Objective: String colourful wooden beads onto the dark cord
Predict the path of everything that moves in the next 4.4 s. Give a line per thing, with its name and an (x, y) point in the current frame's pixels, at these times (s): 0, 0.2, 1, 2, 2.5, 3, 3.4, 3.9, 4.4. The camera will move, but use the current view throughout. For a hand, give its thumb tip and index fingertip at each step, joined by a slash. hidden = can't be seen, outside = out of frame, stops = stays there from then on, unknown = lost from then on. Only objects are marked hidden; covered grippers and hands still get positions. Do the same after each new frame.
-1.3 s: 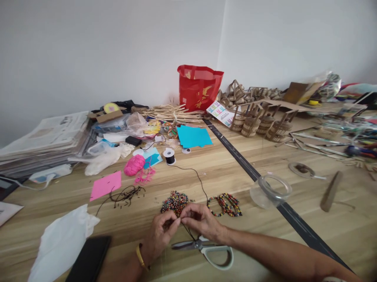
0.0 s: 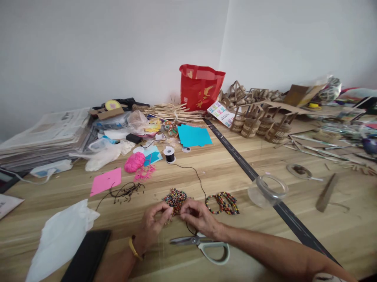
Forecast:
left hand: (173, 209)/(171, 220) (171, 214)/(171, 218) (167, 220)/(167, 228) (169, 221)/(169, 227) (172, 214)/(172, 215) (175, 213)/(174, 212) (176, 215)/(174, 214) stops
right hand: (179, 217)/(182, 219) (179, 218)/(182, 220) (181, 230)/(180, 235) (179, 230)/(177, 234) (182, 221)/(182, 226) (182, 212)/(185, 218) stops

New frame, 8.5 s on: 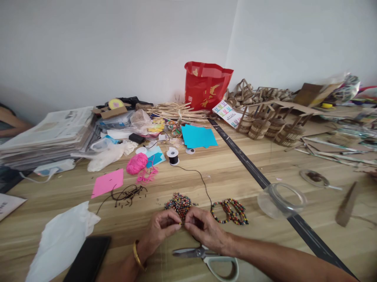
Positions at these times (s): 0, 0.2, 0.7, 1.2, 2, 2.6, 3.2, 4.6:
yellow wooden bead: (180, 224) (180, 224) (182, 227) (183, 227) (186, 235) (183, 239) (185, 242) (186, 242)
left hand: (181, 228)/(180, 225) (182, 228)/(180, 225) (183, 230)/(181, 227) (183, 230)/(181, 227) (183, 230)/(179, 234) (179, 228)/(176, 232) (181, 226)/(179, 231) (180, 227)/(181, 225)
right hand: (186, 226)/(188, 229) (187, 226)/(188, 229) (186, 228)/(188, 231) (186, 229)/(187, 231) (185, 239)/(189, 238) (185, 234)/(185, 231) (184, 225)/(186, 231) (184, 224)/(187, 228)

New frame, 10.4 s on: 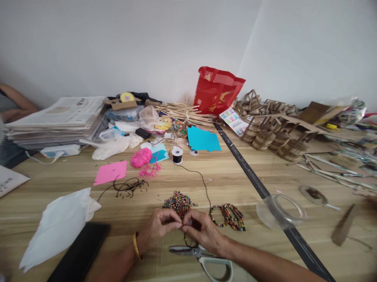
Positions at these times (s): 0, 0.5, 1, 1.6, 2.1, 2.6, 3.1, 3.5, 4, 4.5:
small wooden bead: hidden hidden hidden hidden hidden (174, 215) (179, 219) (179, 220) stops
left hand: (183, 226)/(181, 228) (180, 222)/(180, 225) (180, 220)/(180, 224) (170, 221)/(172, 226) (166, 223)/(169, 229) (174, 216)/(173, 218) (179, 224)/(179, 222) stops
right hand: (181, 228)/(186, 230) (186, 220)/(183, 223) (182, 227)/(182, 228) (184, 222)/(186, 226) (184, 223)/(185, 227) (184, 223)/(186, 228) (185, 224)/(186, 229) (186, 227)/(186, 230) (185, 228)/(187, 231) (183, 227)/(184, 229)

